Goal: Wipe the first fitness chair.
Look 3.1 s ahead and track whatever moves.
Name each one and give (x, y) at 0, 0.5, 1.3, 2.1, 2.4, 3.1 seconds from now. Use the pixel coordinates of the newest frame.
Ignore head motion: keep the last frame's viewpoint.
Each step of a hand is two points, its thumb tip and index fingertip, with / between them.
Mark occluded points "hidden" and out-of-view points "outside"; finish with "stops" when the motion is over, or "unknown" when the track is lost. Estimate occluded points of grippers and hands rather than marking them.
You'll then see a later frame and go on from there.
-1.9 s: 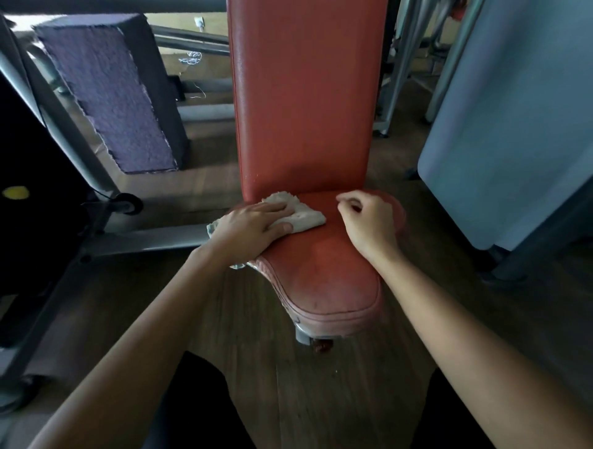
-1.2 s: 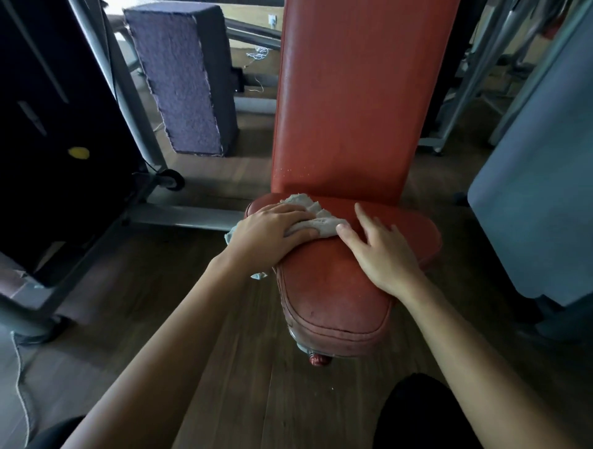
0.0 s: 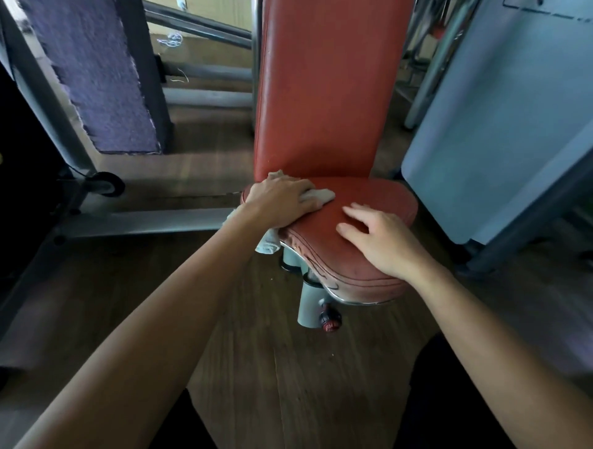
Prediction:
light grey cleaning cloth: (281, 206) (270, 291) (349, 329) (334, 322) (327, 294) (316, 283)
left hand: (325, 198)/(314, 191) (264, 252)/(258, 235) (343, 299)/(333, 286) (323, 282)/(321, 273) (309, 261)/(310, 247) (305, 256)/(303, 247)
right hand: (338, 224)/(342, 205) (337, 223)/(339, 206) (338, 223)/(338, 206) (335, 223)/(334, 208) (314, 217)/(315, 201) (321, 212)/(317, 200)

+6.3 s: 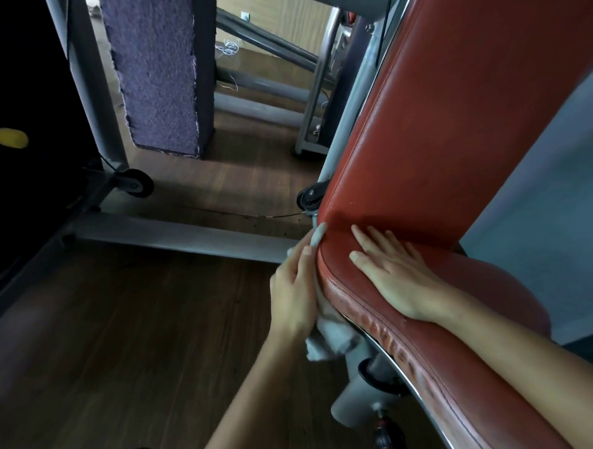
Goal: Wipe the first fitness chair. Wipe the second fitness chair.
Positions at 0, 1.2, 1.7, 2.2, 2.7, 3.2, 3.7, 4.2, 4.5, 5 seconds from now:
light grey cleaning cloth: (324, 310) (439, 323) (459, 317) (482, 328) (488, 339) (495, 337) (483, 314) hidden hidden hidden
left hand: (309, 244)/(325, 225) (506, 230)/(467, 218) (488, 293)/(455, 254) (385, 267)/(376, 241) (398, 267)/(379, 243) (394, 266)/(377, 242) (394, 268)/(378, 248) unknown
right hand: (351, 252)/(353, 225) (527, 291)/(480, 272) (555, 284)/(510, 253) (497, 349)/(454, 247) (527, 392)/(471, 266) (482, 339)/(447, 264) (461, 283)/(467, 263) unknown

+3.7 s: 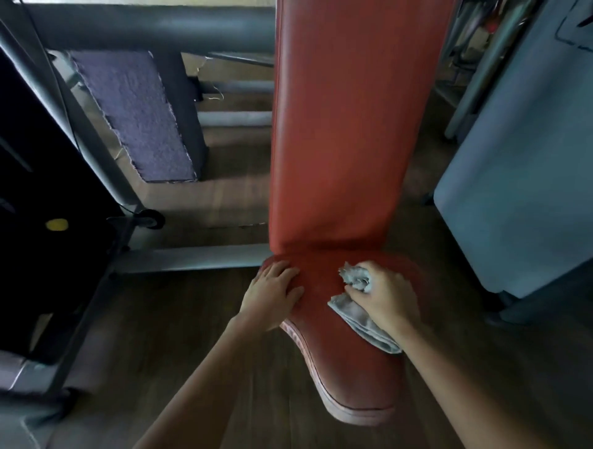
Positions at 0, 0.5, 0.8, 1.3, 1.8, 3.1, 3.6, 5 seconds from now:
light grey cleaning cloth: (361, 307) outside hidden hidden hidden hidden outside outside
left hand: (302, 285)/(299, 268) (295, 48)/(294, 90) unknown
right hand: (346, 289)/(356, 272) (530, 40)/(519, 31) unknown

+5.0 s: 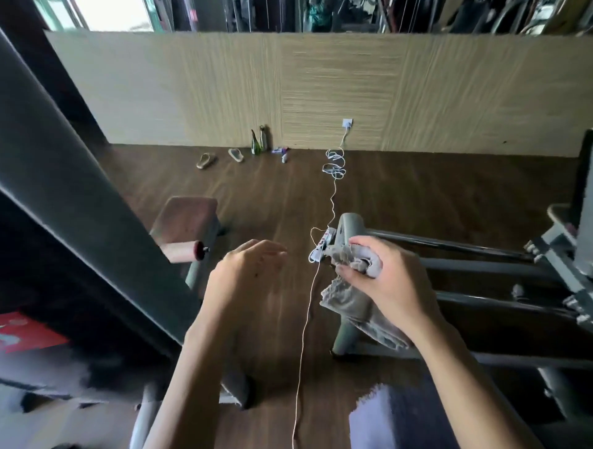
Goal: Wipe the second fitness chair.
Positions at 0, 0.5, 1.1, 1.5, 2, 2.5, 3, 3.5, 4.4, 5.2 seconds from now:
light grey cleaning cloth: (357, 294) (313, 166) (266, 108) (240, 86) (182, 71) (124, 94) (142, 129) (190, 179) (202, 210) (180, 203)
left hand: (284, 257)/(287, 249) (270, 146)/(272, 147) (227, 99)/(228, 100) (205, 81)/(206, 85) (156, 74)/(156, 78) (115, 97)/(113, 105) (167, 141)/(165, 141) (207, 192)/(208, 198) (215, 209)/(212, 219) (202, 210)/(211, 218)
right hand: (336, 268)/(346, 242) (303, 159)/(309, 147) (256, 103)/(258, 96) (231, 83)/(230, 78) (174, 70)/(168, 65) (120, 96)/(108, 95) (143, 129)/(135, 136) (194, 179)/(188, 185) (206, 208)/(204, 216) (182, 203)/(179, 209)

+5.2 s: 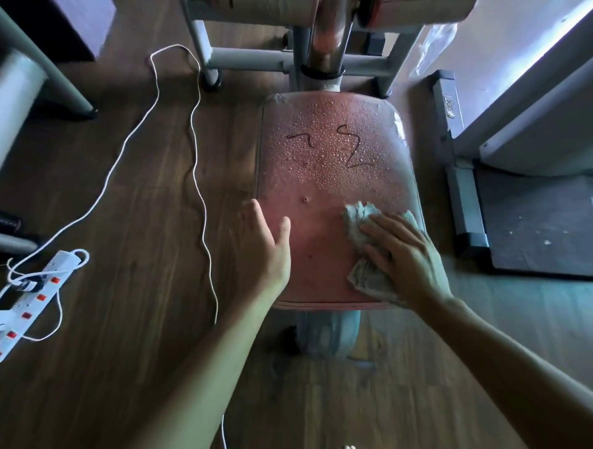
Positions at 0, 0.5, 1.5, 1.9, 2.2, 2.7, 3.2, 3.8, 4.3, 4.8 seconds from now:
light grey cleaning cloth: (376, 252) (359, 242) (354, 220) (353, 226) (360, 254) (369, 329) (313, 334) (322, 334) (310, 338) (304, 335)
left hand: (284, 216)/(251, 199) (285, 210)/(261, 191) (296, 227)/(290, 199) (291, 226)/(294, 207) (302, 240)/(302, 213) (299, 242)/(300, 215) (299, 245)/(301, 218) (298, 248)/(301, 221) (298, 244)/(301, 222) (297, 250)/(301, 224)
right hand: (366, 240)/(367, 222) (343, 245)/(340, 220) (342, 214)/(340, 195) (342, 227)/(340, 198) (348, 251)/(351, 219) (351, 316)/(358, 287) (312, 322)/(326, 316) (326, 320)/(333, 314) (312, 321)/(325, 311) (307, 318)/(311, 316)

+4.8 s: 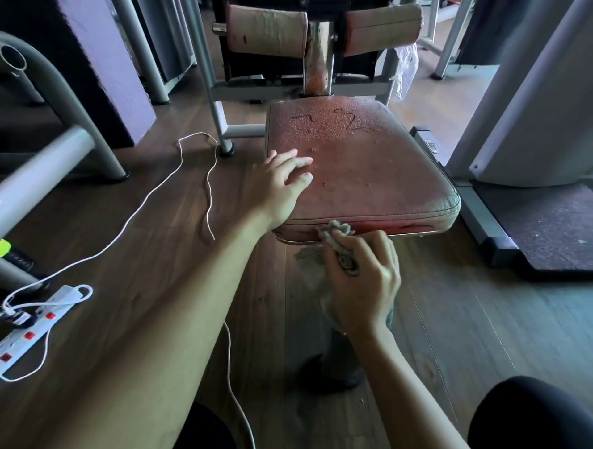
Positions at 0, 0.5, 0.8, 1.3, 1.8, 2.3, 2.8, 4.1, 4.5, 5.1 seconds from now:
light grey cleaning cloth: (330, 264) (324, 265) (373, 268) (388, 266) (437, 256) (407, 259) (421, 257) (395, 176) (393, 183) (415, 183)
left hand: (310, 174)/(312, 163) (309, 173)/(314, 162) (308, 172)/(313, 159) (320, 170)/(311, 153) (319, 170)/(312, 156) (320, 169)/(314, 154) (318, 169)/(313, 155) (318, 169)/(314, 152) (319, 168)/(314, 155) (342, 168)/(317, 154)
right hand: (330, 239)/(335, 240) (325, 236)/(330, 243) (379, 240)/(386, 240) (392, 237)/(397, 243) (456, 226)/(455, 236) (418, 231)/(419, 242) (440, 224)/(446, 221) (367, 156)/(364, 145) (378, 166)/(368, 153) (401, 165)/(397, 158)

